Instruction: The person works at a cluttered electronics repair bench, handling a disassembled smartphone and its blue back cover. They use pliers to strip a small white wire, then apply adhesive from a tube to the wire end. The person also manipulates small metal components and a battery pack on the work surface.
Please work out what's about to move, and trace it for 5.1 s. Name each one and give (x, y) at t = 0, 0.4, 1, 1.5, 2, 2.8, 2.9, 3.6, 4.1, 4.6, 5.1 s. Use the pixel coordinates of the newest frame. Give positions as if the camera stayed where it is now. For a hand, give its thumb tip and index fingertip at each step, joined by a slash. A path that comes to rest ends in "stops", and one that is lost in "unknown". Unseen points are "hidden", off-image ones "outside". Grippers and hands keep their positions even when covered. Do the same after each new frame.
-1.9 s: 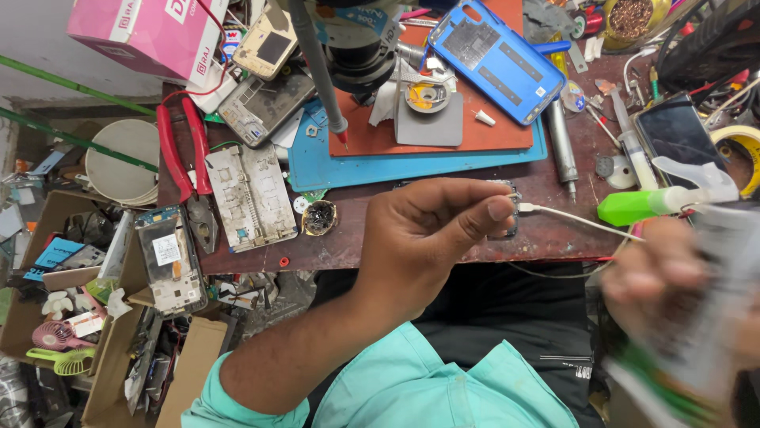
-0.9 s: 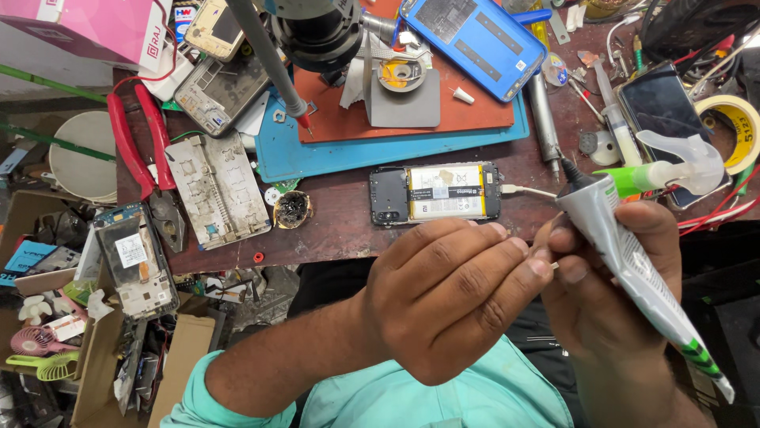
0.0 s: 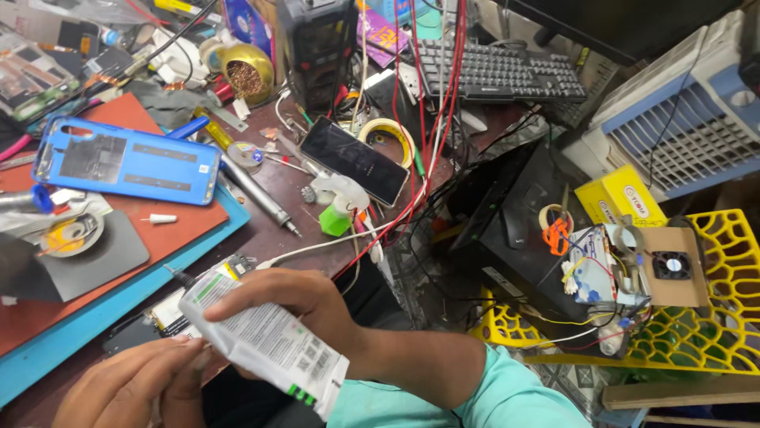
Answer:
silver adhesive tube: (264, 336) (298, 336) (318, 254) (365, 234) (321, 251) (327, 259) (329, 259) (340, 219) (376, 241) (314, 294) (374, 266)
tiny white wire piece: (224, 347) (222, 337) (219, 323) (197, 324) (227, 332) hidden hidden (221, 339) (218, 336) (224, 340) (229, 344)
left hand: (203, 351)/(190, 343) (213, 360)/(206, 339) (208, 336)/(198, 329) (197, 339)/(180, 326) (221, 347)/(205, 333) (231, 360)/(207, 360) (233, 360)/(210, 360) (228, 351)/(202, 348) (222, 349)/(198, 343) (231, 355)/(204, 345) (222, 354)/(211, 340)
right hand: (235, 365)/(223, 318) (267, 325)/(247, 295) (297, 265)/(273, 233) (384, 220)/(348, 234) (289, 308)/(299, 266) (289, 326)/(301, 276) (291, 324)/(305, 277) (366, 211)/(332, 221) (405, 254)/(361, 243) (316, 303)/(305, 263) (394, 266)/(356, 256)

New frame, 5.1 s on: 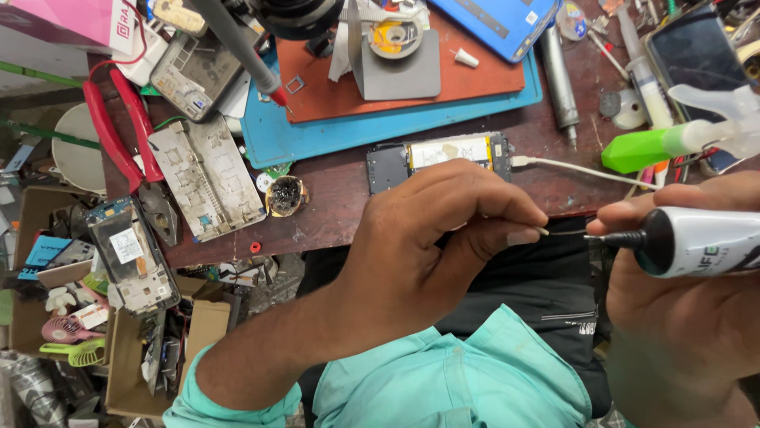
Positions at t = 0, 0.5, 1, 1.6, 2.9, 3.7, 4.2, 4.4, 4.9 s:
silver adhesive tube: (716, 243) (687, 228) (679, 218) (678, 219) (621, 144) (477, 106) (399, 80) (396, 83) (411, 86)
tiny white wire piece: (543, 231) (546, 249) (545, 252) (545, 253) hidden (477, 167) (440, 114) (435, 110) (426, 106)
small white tube cap: (465, 58) (465, 58) (465, 58) (465, 58) (465, 58) (465, 58) (465, 58) (480, 83) (529, 171)
left hand: (525, 235)/(527, 214) (527, 248)/(530, 246) (527, 251)/(529, 246) (525, 253)/(529, 248) (412, 172)/(424, 172) (469, 168)/(477, 164) (434, 122)/(435, 115) (429, 112)/(435, 106) (410, 107)/(429, 108)
right hand: outside/(684, 215) outside/(676, 205) (746, 218)/(696, 189) (744, 218)/(689, 192) (684, 168)/(615, 122) (505, 132)/(489, 91) (460, 70)/(468, 50) (449, 65)/(460, 53) (531, 174)/(546, 164)

